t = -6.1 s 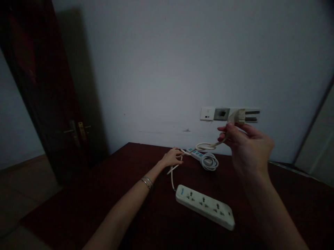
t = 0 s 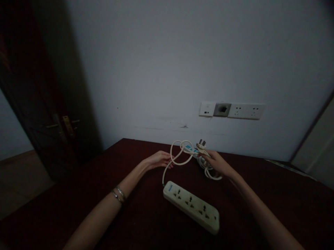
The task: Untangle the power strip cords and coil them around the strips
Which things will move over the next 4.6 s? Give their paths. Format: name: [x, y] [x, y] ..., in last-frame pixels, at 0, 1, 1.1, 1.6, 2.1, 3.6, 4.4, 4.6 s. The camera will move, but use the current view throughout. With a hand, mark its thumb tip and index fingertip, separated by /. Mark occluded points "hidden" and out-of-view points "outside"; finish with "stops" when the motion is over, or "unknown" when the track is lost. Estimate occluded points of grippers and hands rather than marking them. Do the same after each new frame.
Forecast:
left hand: [171, 158]/[174, 159] [184, 170]/[177, 175] [183, 171]/[176, 175] [179, 175]/[172, 177] [172, 173]/[167, 176] [201, 177]/[186, 184] [176, 153]/[175, 154] [177, 156]/[176, 157]
right hand: [199, 154]/[197, 157] [216, 161]/[215, 165] [218, 161]/[217, 165] [231, 163]/[230, 164] [229, 153]/[227, 153] [224, 157]/[226, 161] [224, 152]/[220, 152] [225, 153]/[220, 152]

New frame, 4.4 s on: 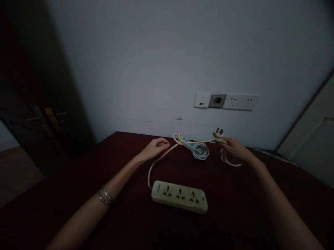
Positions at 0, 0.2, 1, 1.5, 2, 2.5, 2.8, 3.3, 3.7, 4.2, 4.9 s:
cream power strip with cord: [180, 196] [180, 196] [181, 197] [180, 198] [181, 200] [168, 147] [170, 150] [193, 192] [207, 206] [170, 127] [202, 176]
left hand: [170, 145]/[169, 146] [170, 148]/[170, 149] [195, 217]/[192, 194] [168, 213]/[174, 181] [164, 208]/[167, 190] [160, 159]/[156, 149] [164, 159]/[159, 149] [175, 194]/[182, 176] [180, 222]/[189, 184] [151, 138]/[154, 133] [189, 182]/[196, 161]
right hand: [217, 143]/[213, 143] [218, 144]/[213, 143] [216, 142]/[221, 151] [223, 144]/[226, 154] [223, 147]/[225, 153] [233, 150]/[234, 152] [255, 146]/[252, 144] [275, 136]/[276, 129] [255, 125]/[255, 124] [223, 147]/[227, 152] [228, 170]/[221, 172]

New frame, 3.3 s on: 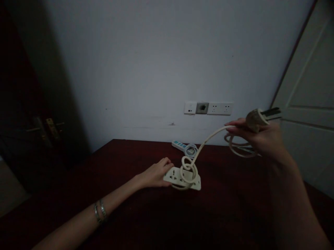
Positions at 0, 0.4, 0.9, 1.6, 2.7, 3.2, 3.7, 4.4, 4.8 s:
cream power strip with cord: [183, 178] [194, 186] [163, 130] [189, 164] [176, 133] [173, 142] [178, 159] [180, 162] [181, 161]
left hand: [170, 185]/[175, 169] [173, 195]/[179, 170] [149, 138]/[150, 135] [180, 170]/[184, 154] [163, 138]/[166, 139] [168, 146]/[166, 144] [178, 165]/[179, 150] [171, 155]/[169, 137] [175, 154]/[168, 138]
right hand: [229, 130]/[230, 125] [225, 125]/[226, 124] [205, 143]/[210, 148] [204, 156]/[201, 158] [195, 138]/[192, 147] [172, 155]/[174, 156] [176, 154]/[177, 151] [174, 151]/[174, 155] [175, 146]/[174, 148]

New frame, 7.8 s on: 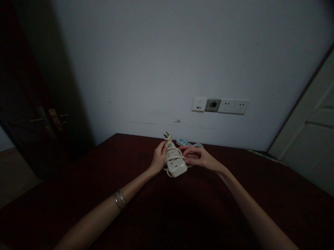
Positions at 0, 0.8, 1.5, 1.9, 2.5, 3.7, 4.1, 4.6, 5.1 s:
cream power strip with cord: [175, 158] [183, 154] [189, 166] [187, 170] [186, 164] [174, 156] [168, 150] stops
left hand: [168, 146]/[169, 141] [175, 152]/[180, 153] [180, 161]/[184, 158] [179, 164]/[184, 158] [176, 158]/[181, 153] [161, 153]/[163, 151] [147, 152]/[148, 147] [147, 153]/[148, 150] [147, 153]/[148, 150]
right hand: [186, 162]/[184, 160] [192, 144]/[189, 145] [193, 149]/[191, 149] [190, 153]/[188, 152] [188, 152]/[183, 148] [180, 162]/[178, 163] [176, 154]/[173, 151] [175, 149]/[174, 148] [196, 159]/[195, 162]

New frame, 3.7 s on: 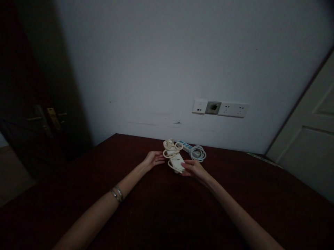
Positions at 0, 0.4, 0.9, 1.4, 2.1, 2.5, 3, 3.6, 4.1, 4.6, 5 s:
cream power strip with cord: [174, 158] [168, 152] stops
blue and white power strip with coiled cord: [192, 151] [192, 151] [192, 151] [192, 151] [192, 151] [192, 151] [191, 150] [191, 150] [192, 150] [196, 143] [182, 176]
left hand: [161, 155]/[163, 153] [146, 153]/[147, 148] [147, 154]/[148, 151] [146, 154]/[148, 151] [149, 156]/[151, 154] [150, 157]/[152, 155] stops
right hand: [180, 164]/[178, 165] [176, 156]/[173, 153] [175, 151]/[174, 149] [196, 162]/[194, 164] [208, 161]/[210, 157] [200, 157]/[205, 148] [196, 155]/[199, 146] [196, 153]/[199, 147] [196, 153]/[202, 147] [201, 147]/[209, 141] [194, 177]/[196, 164]

